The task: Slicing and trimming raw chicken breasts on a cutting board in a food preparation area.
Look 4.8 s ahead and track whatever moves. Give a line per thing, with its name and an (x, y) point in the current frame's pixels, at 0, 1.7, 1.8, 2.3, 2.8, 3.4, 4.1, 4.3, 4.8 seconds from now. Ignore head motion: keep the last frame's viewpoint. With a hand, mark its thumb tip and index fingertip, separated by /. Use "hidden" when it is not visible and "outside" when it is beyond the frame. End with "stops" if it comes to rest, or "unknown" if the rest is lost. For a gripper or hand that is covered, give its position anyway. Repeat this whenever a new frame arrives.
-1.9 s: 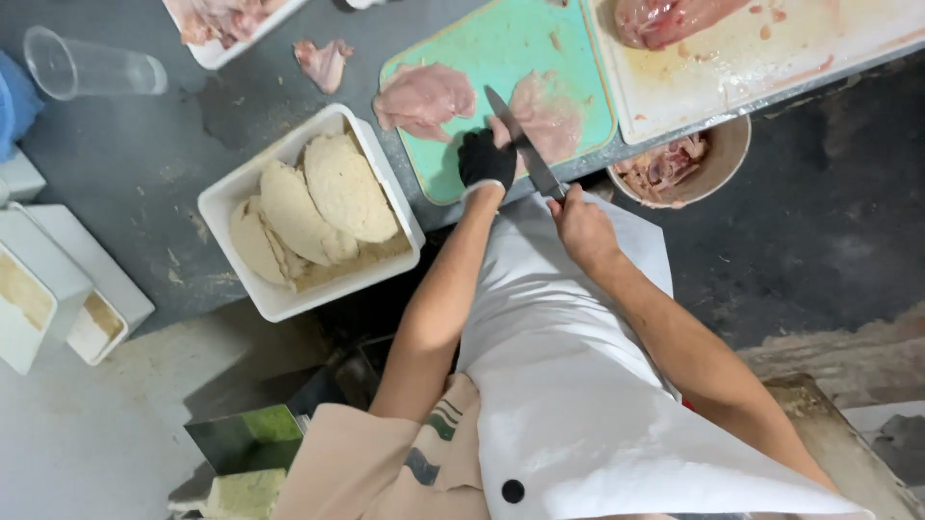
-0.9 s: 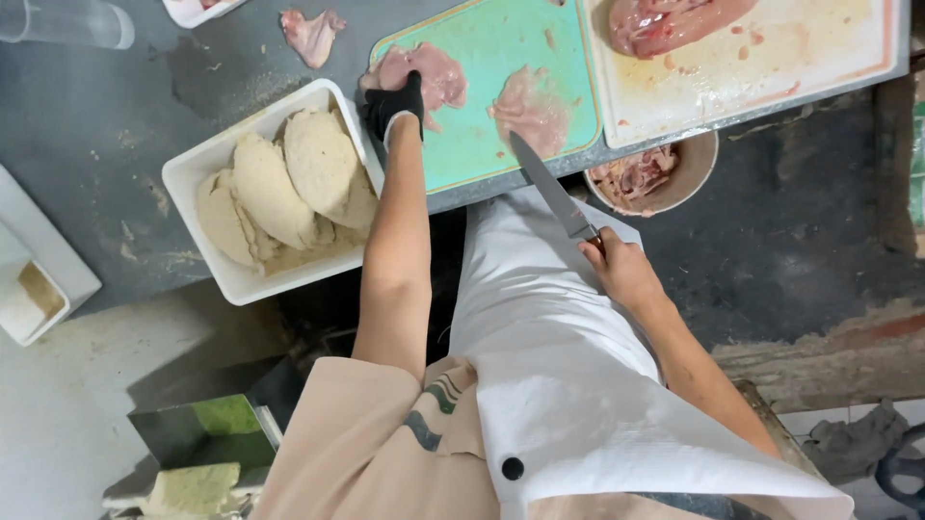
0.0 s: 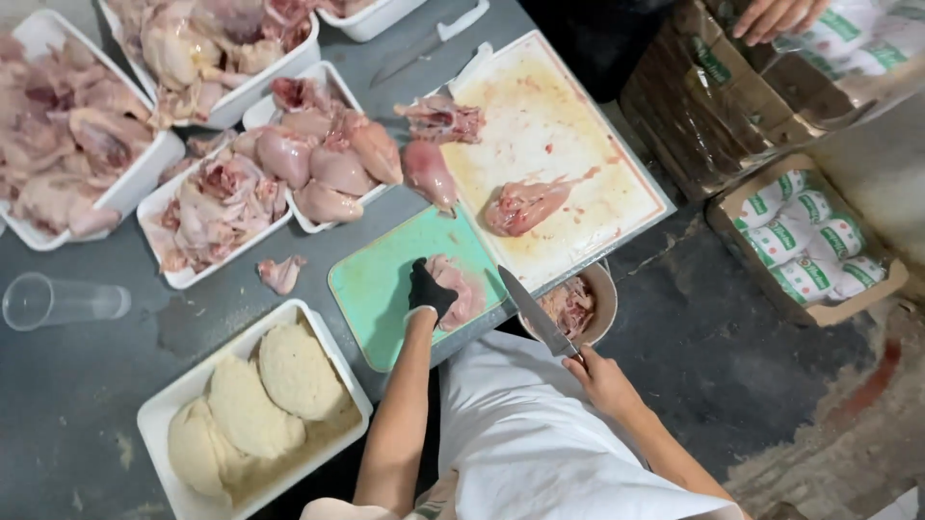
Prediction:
large kitchen knife: (545, 326) (462, 342) (461, 353) (449, 380) (516, 392) (589, 341) (552, 350) (544, 334) (560, 331)
raw chicken cutlet: (451, 286) outside outside outside hidden hidden hidden hidden hidden
thin raw chicken slice: (461, 299) outside outside hidden hidden hidden hidden hidden hidden
raw chicken breast: (328, 204) hidden hidden hidden hidden (339, 182) (351, 219) (444, 244) (472, 259)
left hand: (457, 293)/(425, 261) outside outside outside (404, 411)/(389, 385) (366, 187)/(329, 178) (345, 215)/(343, 211) (436, 256)/(425, 224) (469, 292)/(455, 254)
right hand: (564, 360)/(580, 374) (502, 377)/(511, 370) (488, 384)/(496, 380) (463, 432)/(469, 437) (517, 461)/(526, 458) (589, 386)/(597, 403) (547, 394)/(553, 418) (552, 376)/(570, 393) (583, 372)/(599, 377)

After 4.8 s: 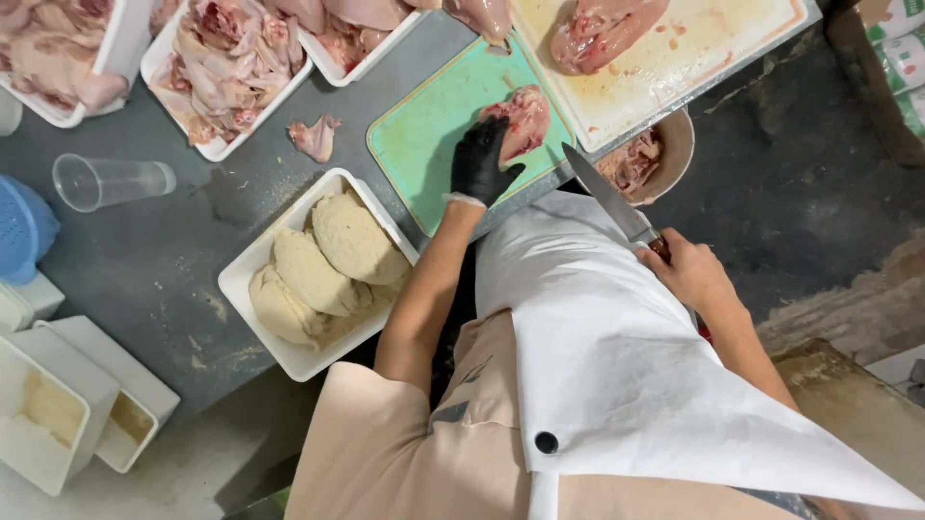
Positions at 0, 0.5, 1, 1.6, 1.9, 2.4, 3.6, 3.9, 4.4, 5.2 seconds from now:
large kitchen knife: (620, 209) (576, 179) (567, 175) (576, 185) (547, 166) (503, 137) (526, 199) (470, 179) (571, 207) (576, 193)
raw chicken breast: (519, 124) (497, 123) (499, 119) (511, 124) (495, 126) (503, 117) (477, 131) (484, 132) (483, 144) (488, 152)
raw chicken tenderloin strip: hidden hidden (472, 97) (483, 96) (463, 103) (473, 108) (407, 107) (413, 93) (464, 86) (464, 92)
left hand: (515, 164)/(500, 121) (489, 106)/(474, 103) (478, 104)/(474, 109) (492, 99)/(484, 96) (469, 117)/(452, 103) (473, 120)/(468, 107) (410, 105)/(396, 84) (419, 88)/(416, 73) (483, 113)/(485, 86) (487, 119)/(494, 121)
right hand: (643, 254)/(659, 257) (595, 212)/(613, 217) (593, 216)/(613, 225) (596, 224)/(617, 241) (571, 201)/(589, 221) (517, 160)/(534, 180) (557, 224)/(578, 238) (494, 200)/(514, 210) (600, 234)/(620, 252) (600, 228)/(618, 246)

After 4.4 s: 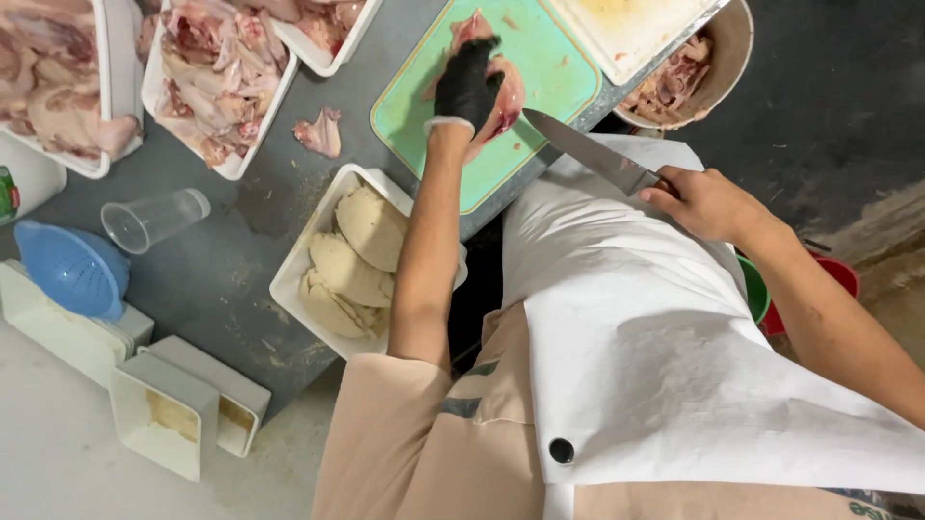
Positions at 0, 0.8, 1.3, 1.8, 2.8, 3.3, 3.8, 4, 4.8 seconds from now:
large kitchen knife: (607, 163) (611, 145) (587, 141) (561, 140) (541, 141) (486, 142) (574, 163) (582, 148) (574, 143)
raw chicken breast: (499, 101) (505, 110) (503, 122) (492, 134) (473, 133) (474, 116) (473, 120) (473, 120) (498, 130)
left hand: (492, 67)/(489, 34) (498, 74)/(506, 75) (497, 88)/(497, 86) (485, 102)/(487, 102) (453, 114)/(448, 112) (441, 104)/(438, 107) unknown
right hand: (645, 189)/(672, 204) (644, 181)/(668, 197) (621, 173)/(646, 186) (594, 166)/(623, 177) (579, 166)/(610, 176) (513, 159)/(538, 162) (612, 188)/(643, 202) (615, 185)/(643, 203) (606, 181)/(632, 192)

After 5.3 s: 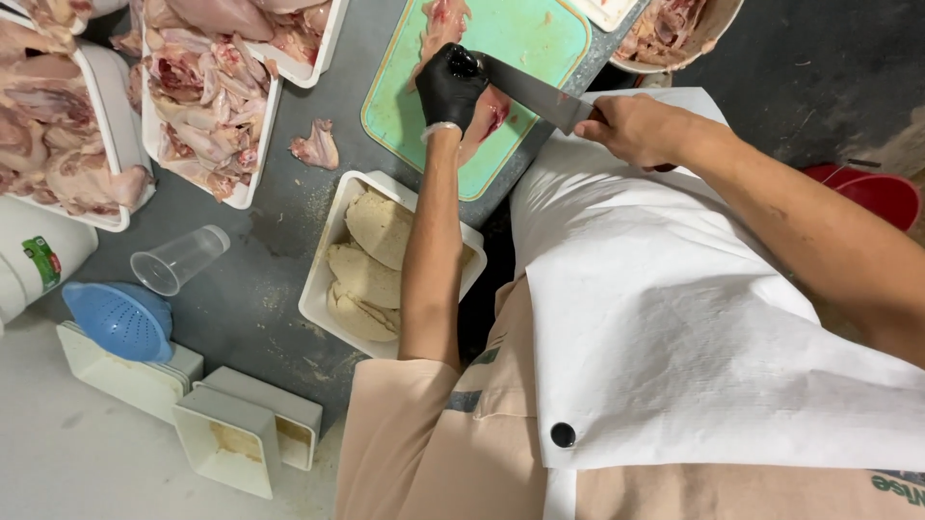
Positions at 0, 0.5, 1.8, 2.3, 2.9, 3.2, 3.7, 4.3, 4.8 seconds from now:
large kitchen knife: (546, 100) (574, 136) (527, 90) (588, 134) (530, 102) (570, 129) (542, 120) (581, 135) (600, 97)
raw chicken breast: (487, 116) (475, 115) (493, 124) (487, 119) (494, 132) (496, 129) (491, 137) (495, 132) (502, 109)
left hand: (479, 60)/(472, 66) (455, 84)/(460, 59) (487, 89)/(483, 90) (471, 103)/(467, 103) (488, 106)/(476, 107) (490, 103)/(477, 108) (489, 105)/(474, 107) (480, 121)/(473, 113) (489, 87)/(481, 89)
right hand: (575, 123)/(608, 138) (618, 154)/(655, 168) (543, 117)/(569, 136) (625, 159)/(656, 170) (547, 127)/(567, 140) (594, 152)/(618, 165) (572, 141)/(598, 151) (626, 149)/(641, 161) (643, 132)/(667, 152)

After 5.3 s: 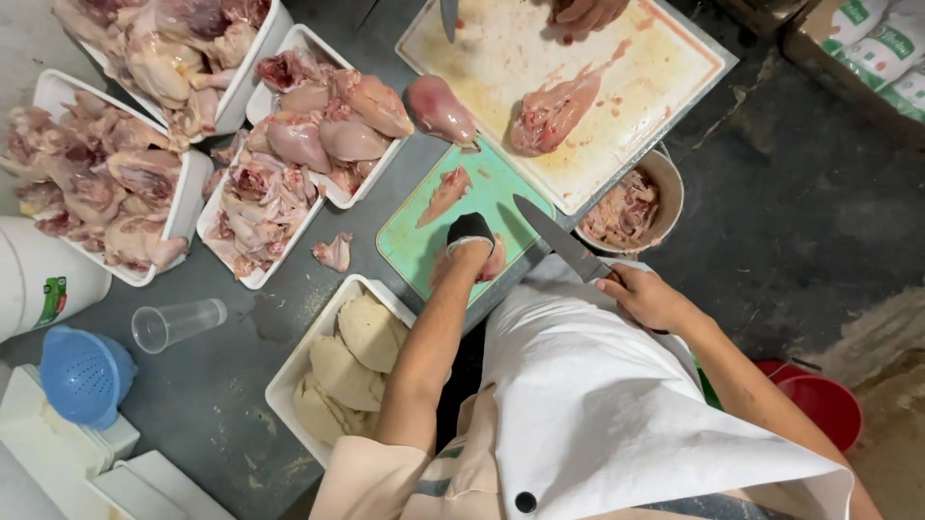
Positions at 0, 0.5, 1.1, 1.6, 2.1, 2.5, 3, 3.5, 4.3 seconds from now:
large kitchen knife: (568, 248) (556, 255) (552, 273) (541, 277) (503, 246) (515, 260) (560, 272) (535, 251) (710, 228)
left hand: (488, 245)/(483, 245) (480, 240)/(479, 240) (475, 258)/(473, 254) (477, 257)/(476, 257) (477, 251)/(475, 254) (479, 252)/(476, 255) (453, 240)/(454, 243) (487, 221)/(488, 215) (559, 197)/(570, 177)
right hand: (600, 281)/(616, 297) (584, 281)/(603, 295) (582, 297)/(602, 308) (571, 295)/(590, 313) (518, 266)/(538, 280) (533, 280)/(554, 293) (595, 296)/(621, 308) (565, 276)/(592, 285) (727, 273)/(750, 295)

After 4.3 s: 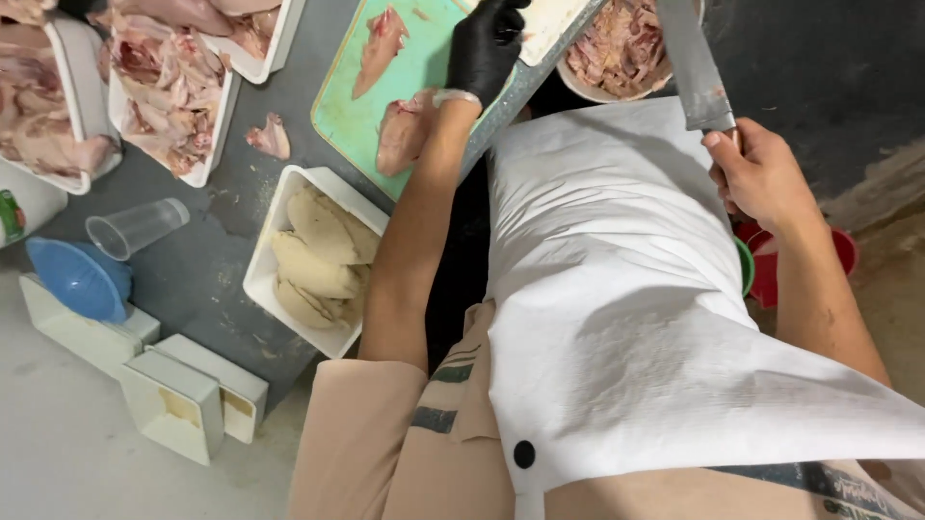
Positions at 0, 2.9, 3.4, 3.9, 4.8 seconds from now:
large kitchen knife: (698, 72) (512, 107) (535, 136) (520, 125) (516, 110)
raw chicken breast: (405, 131) (405, 131) (405, 131) (294, 136) (344, 67)
raw chicken tenderloin strip: (379, 51) hidden (453, 84) (324, 32) (324, 32)
right hand: (711, 134)/(734, 163) (540, 130)/(572, 120) (576, 179)/(606, 178) (558, 165)/(592, 176) (552, 155)/(576, 170)

